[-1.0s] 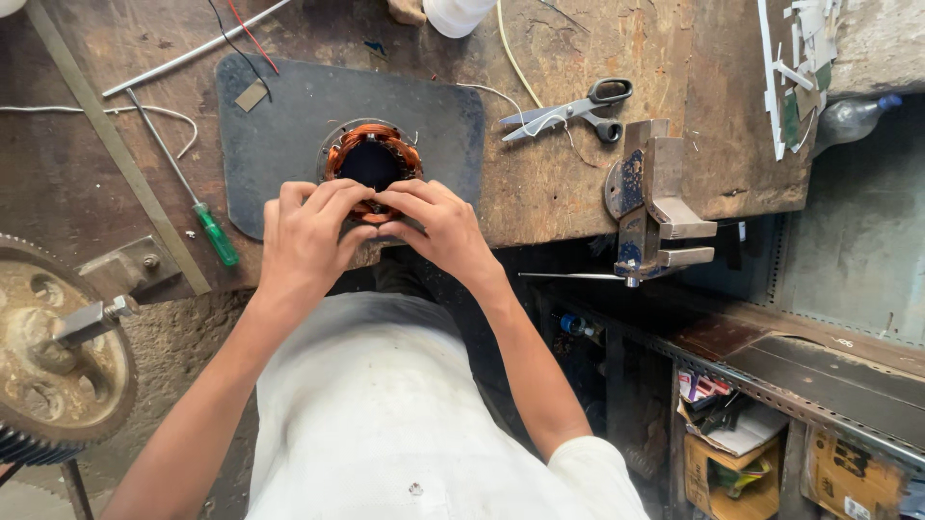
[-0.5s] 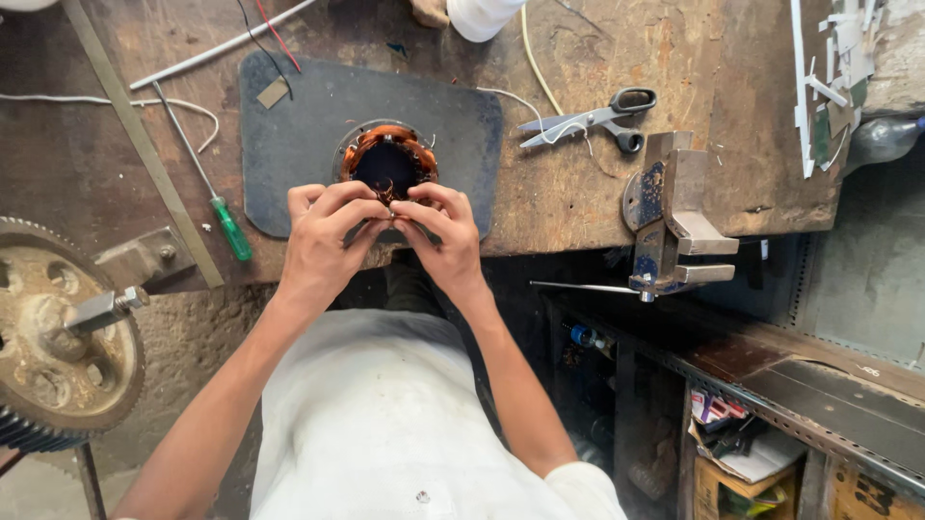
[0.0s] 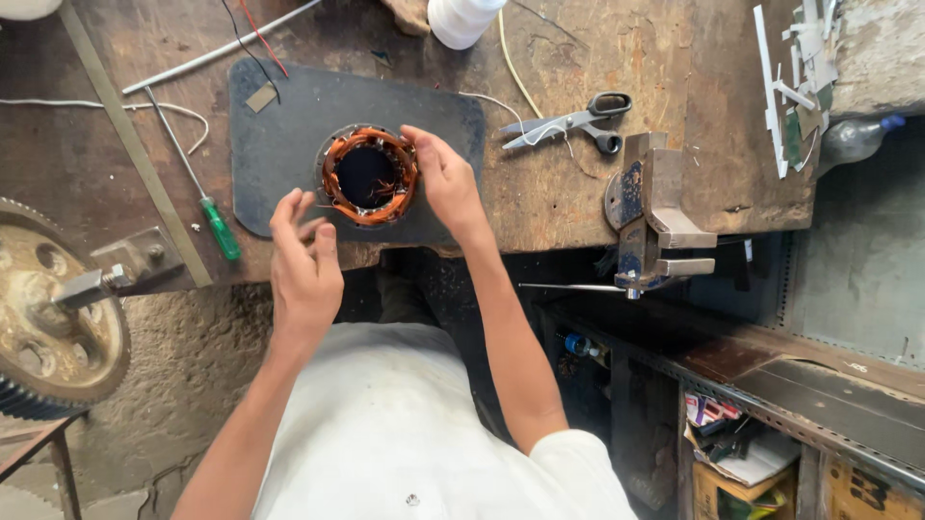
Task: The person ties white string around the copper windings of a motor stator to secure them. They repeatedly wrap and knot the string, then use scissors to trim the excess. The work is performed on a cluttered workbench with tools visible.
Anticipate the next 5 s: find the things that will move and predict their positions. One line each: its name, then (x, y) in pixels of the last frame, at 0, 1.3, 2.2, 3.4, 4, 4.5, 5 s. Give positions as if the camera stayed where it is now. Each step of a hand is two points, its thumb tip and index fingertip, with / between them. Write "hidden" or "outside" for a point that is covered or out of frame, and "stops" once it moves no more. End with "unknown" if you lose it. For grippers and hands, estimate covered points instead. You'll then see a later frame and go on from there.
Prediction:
thin copper lead wires: (382, 189) (383, 163) (459, 138) (447, 137) stops
left hand: (331, 226)/(297, 189) (356, 191)/(338, 157) (533, 179)/(535, 165) (325, 195)/(318, 178) (330, 244)/(346, 212) (343, 221)/(349, 195) (353, 223)/(367, 205)
right hand: (413, 133)/(403, 116) (389, 178)/(362, 157) (625, 76)/(629, 47) (553, 186)/(547, 165) (383, 248)/(377, 232) (384, 228)/(387, 216) (400, 220)/(392, 204)

